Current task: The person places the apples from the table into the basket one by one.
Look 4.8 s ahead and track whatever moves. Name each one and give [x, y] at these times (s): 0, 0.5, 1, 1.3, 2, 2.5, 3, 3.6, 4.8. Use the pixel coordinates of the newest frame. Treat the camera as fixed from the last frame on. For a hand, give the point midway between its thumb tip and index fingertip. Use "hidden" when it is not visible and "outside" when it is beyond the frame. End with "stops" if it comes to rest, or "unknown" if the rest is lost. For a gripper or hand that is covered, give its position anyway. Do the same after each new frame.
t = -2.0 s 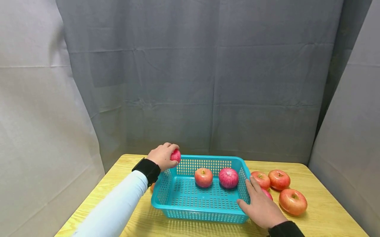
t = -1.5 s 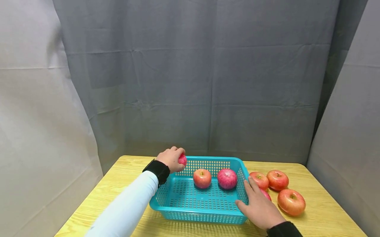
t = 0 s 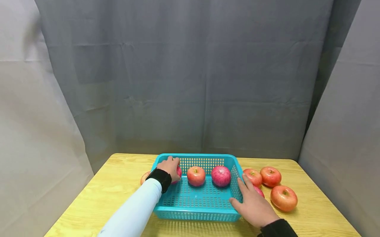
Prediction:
red-orange apple: [148, 180] [148, 180] [148, 180] [148, 180] [148, 180] [148, 180] [148, 180] hidden [142, 173]
left hand: [185, 171] [184, 170] [184, 167] [183, 163] [171, 159] [163, 161] [157, 167] [164, 175] [154, 168]

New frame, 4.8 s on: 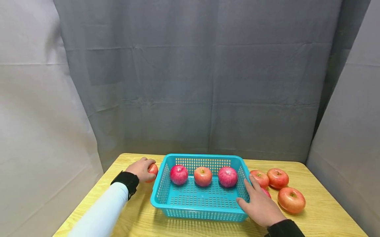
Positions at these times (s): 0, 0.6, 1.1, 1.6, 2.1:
red-orange apple: [151, 172] [154, 161] [166, 160] [181, 169] [188, 179]
left hand: [162, 168] [165, 159] [177, 158] [192, 166] [199, 176]

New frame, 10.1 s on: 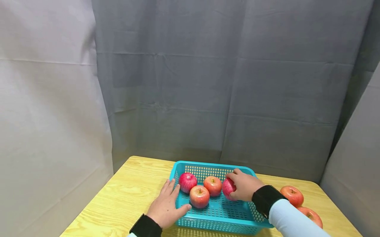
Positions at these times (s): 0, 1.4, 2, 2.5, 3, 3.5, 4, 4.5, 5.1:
dark red apple: [232, 189] [227, 199] stops
right hand: [232, 186] [230, 192] [239, 187] [259, 187] [280, 196] [296, 209] [297, 213] [298, 214] [298, 210]

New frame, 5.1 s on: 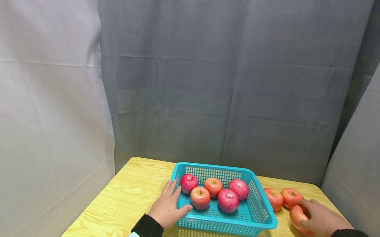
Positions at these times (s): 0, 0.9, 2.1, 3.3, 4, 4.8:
large red-orange apple: [303, 220] [282, 199] [252, 206] [245, 212] stops
right hand: [298, 212] [280, 192] [249, 202] [244, 210] [244, 211] [250, 199]

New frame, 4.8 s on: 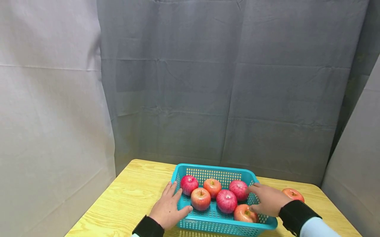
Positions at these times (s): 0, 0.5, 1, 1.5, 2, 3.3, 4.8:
red-orange apple: [272, 199] [272, 199] [272, 199] [272, 199] [272, 198] [277, 205] [260, 190]
right hand: [251, 200] [262, 192] [272, 194] [268, 192] [268, 193] [272, 199] [259, 184]

